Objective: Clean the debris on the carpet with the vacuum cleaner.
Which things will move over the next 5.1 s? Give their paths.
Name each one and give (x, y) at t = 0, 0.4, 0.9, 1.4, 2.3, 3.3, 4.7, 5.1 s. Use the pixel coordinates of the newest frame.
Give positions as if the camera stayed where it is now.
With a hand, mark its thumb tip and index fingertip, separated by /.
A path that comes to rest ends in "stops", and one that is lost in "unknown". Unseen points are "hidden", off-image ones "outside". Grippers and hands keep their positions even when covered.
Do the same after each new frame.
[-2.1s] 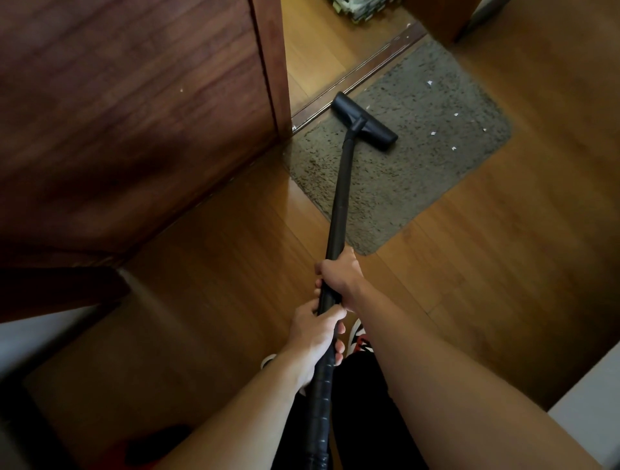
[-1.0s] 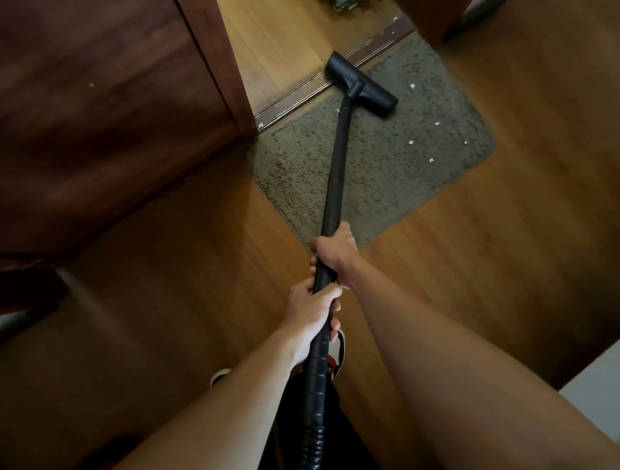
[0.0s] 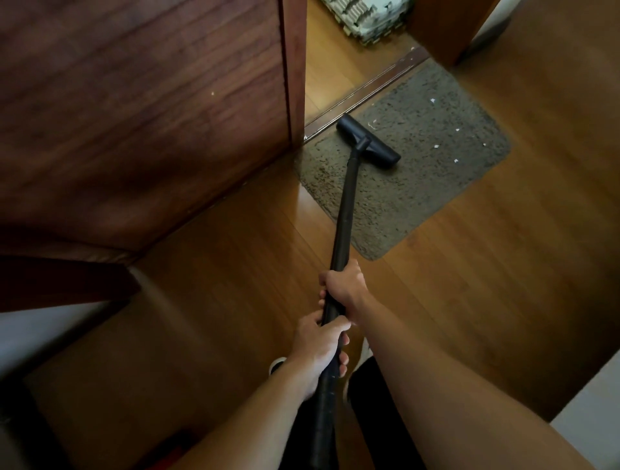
black vacuum wand with floor nozzle and hose: (343, 233) (358, 213) (384, 174) (397, 165) (365, 241) (462, 184) (374, 244) (392, 236)
left hand: (353, 321)/(352, 328) (373, 294)/(371, 298) (406, 247)/(403, 252) (418, 237)/(416, 242) (364, 329)/(359, 336) (467, 256)/(464, 259) (345, 332)/(352, 315) (374, 324)/(359, 301)
right hand: (323, 281)/(335, 267) (339, 258)/(348, 246) (367, 221)/(373, 212) (380, 211)/(386, 203) (337, 284)/(350, 273) (433, 222)/(439, 216) (340, 282)/(354, 270) (353, 279)/(373, 268)

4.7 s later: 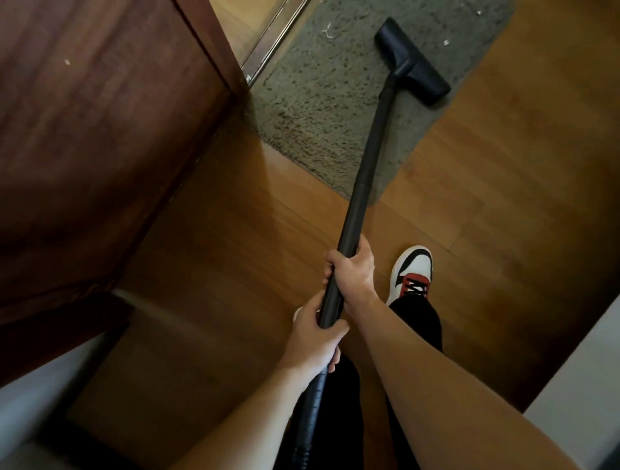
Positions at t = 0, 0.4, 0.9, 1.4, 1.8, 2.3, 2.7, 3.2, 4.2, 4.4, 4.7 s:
black vacuum wand with floor nozzle and hose: (358, 204) (378, 185) (431, 143) (444, 135) (406, 178) (366, 210) (400, 159) (477, 97) (429, 145) (399, 178) (354, 212)
left hand: (347, 321)/(350, 300) (378, 305)/(356, 277) (431, 251)/(411, 228) (441, 241)/(432, 223) (399, 286)/(393, 273) (353, 331)/(349, 322) (391, 262)/(382, 256) (471, 191)/(459, 183) (422, 250)/(411, 249) (392, 284)/(380, 284) (350, 325)/(341, 323)
right hand: (330, 258)/(342, 238) (344, 250)/(365, 228) (398, 203)/(414, 186) (409, 194)/(424, 178) (376, 235)/(391, 218) (333, 273)/(354, 252) (369, 213)/(396, 182) (442, 154)/(465, 129) (394, 203)/(422, 176) (365, 233)/(395, 201) (329, 269)/(350, 246)

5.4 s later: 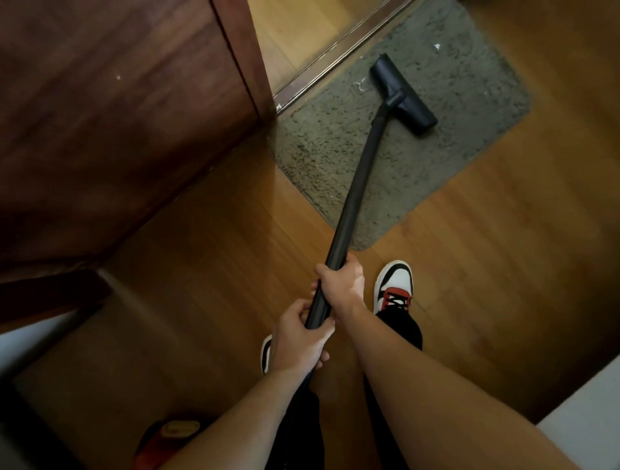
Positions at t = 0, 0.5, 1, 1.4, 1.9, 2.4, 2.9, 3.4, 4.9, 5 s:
black vacuum wand with floor nozzle and hose: (350, 213) (403, 145) (429, 115) (403, 172) (334, 239) (314, 251) (348, 191) (366, 158) (325, 195) (338, 184)
left hand: (335, 316)/(326, 311) (398, 237)/(389, 236) (424, 206)/(414, 206) (395, 259)/(385, 252) (323, 341)/(317, 331) (301, 358)/(294, 346) (353, 289)/(344, 284) (373, 253)/(364, 251) (324, 305)/(320, 300) (340, 290)/(336, 286)
right hand: (320, 268)/(331, 260) (376, 201)/(383, 194) (399, 169)/(406, 165) (372, 219)/(384, 214) (306, 291)/(319, 278) (287, 306)/(300, 286) (329, 247)/(337, 232) (344, 215)/(352, 203) (303, 257)/(313, 245) (317, 245)/(327, 233)

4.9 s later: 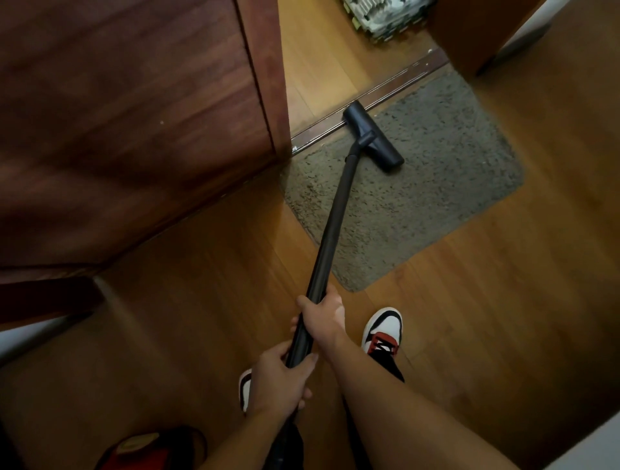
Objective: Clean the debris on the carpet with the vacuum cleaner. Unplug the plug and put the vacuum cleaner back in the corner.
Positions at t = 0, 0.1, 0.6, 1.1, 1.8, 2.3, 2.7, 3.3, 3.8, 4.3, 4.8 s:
black vacuum wand with floor nozzle and hose: (328, 244) (342, 236) (386, 209) (332, 256) (291, 282) (344, 237) (377, 208) (326, 262) (233, 414) (189, 433) outside
left hand: (315, 351)/(312, 345) (332, 338)/(329, 333) (379, 310)/(378, 315) (317, 359)/(315, 360) (272, 399)/(272, 397) (338, 340)/(337, 340) (382, 308)/(380, 312) (315, 377)/(308, 372) outside outside outside
right hand: (300, 299)/(311, 288) (315, 289)/(326, 278) (357, 261)/(364, 257) (304, 306)/(316, 298) (265, 336)/(278, 324) (318, 292)/(328, 284) (354, 264)/(361, 257) (304, 311)/(313, 307) (210, 416)/(233, 345) outside outside

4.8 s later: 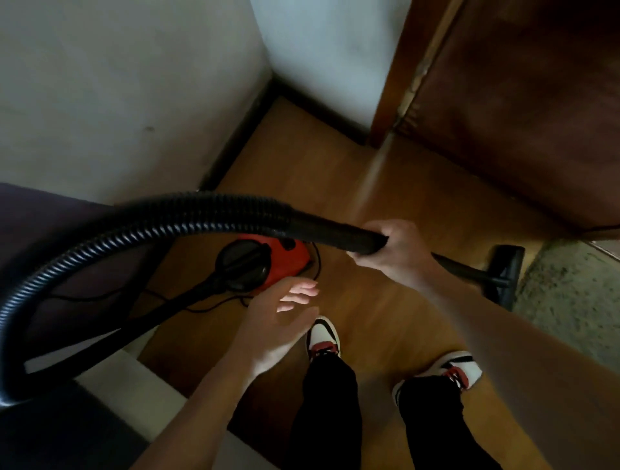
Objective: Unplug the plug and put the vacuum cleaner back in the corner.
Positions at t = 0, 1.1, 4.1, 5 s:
black vacuum wand with floor nozzle and hose: (397, 247) (318, 201) hidden (163, 156)
left hand: (317, 312)/(320, 289) (301, 279)/(294, 239) unknown
right hand: (347, 259)/(352, 252) (291, 210)/(296, 205) unknown

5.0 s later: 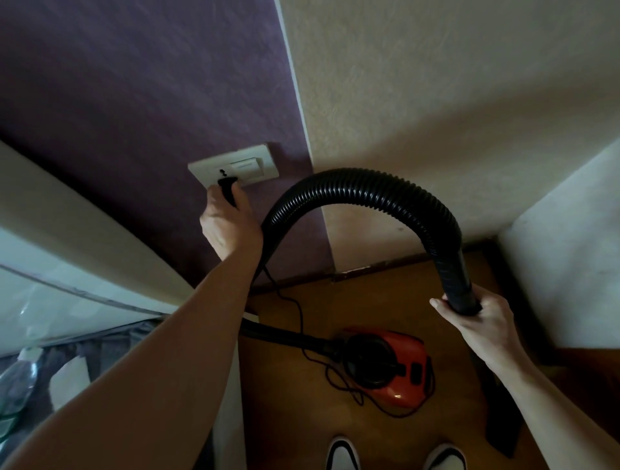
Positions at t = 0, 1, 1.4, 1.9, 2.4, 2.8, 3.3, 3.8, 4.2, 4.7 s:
black vacuum wand with floor nozzle and hose: (472, 320) (505, 349) (494, 348) (479, 340) (459, 338) (454, 339) (454, 332) (522, 324) hidden hidden
red canister vacuum cleaner body: (383, 365) (383, 365) (383, 365) (383, 365) (389, 368) (393, 370) (390, 364) (418, 367) (529, 395) hidden
black power plug with cord: (228, 189) (369, 387) (378, 383) (377, 365) (379, 360) (382, 359) (387, 348) (427, 343) (585, 384) hidden
left hand: (229, 185)/(225, 199) (375, 392)/(366, 385) (382, 384)/(373, 376) (385, 374)/(378, 361) (385, 373)/(383, 361) (388, 377)/(380, 373) (407, 353)/(396, 361) (457, 353)/(431, 353) outside unknown
right hand: (432, 308)/(445, 311) (465, 332)/(479, 339) (458, 332)/(471, 337) (448, 329)/(459, 332) (429, 326)/(443, 333) (424, 328)/(441, 336) (422, 321)/(436, 328) (461, 293)/(485, 301) unknown

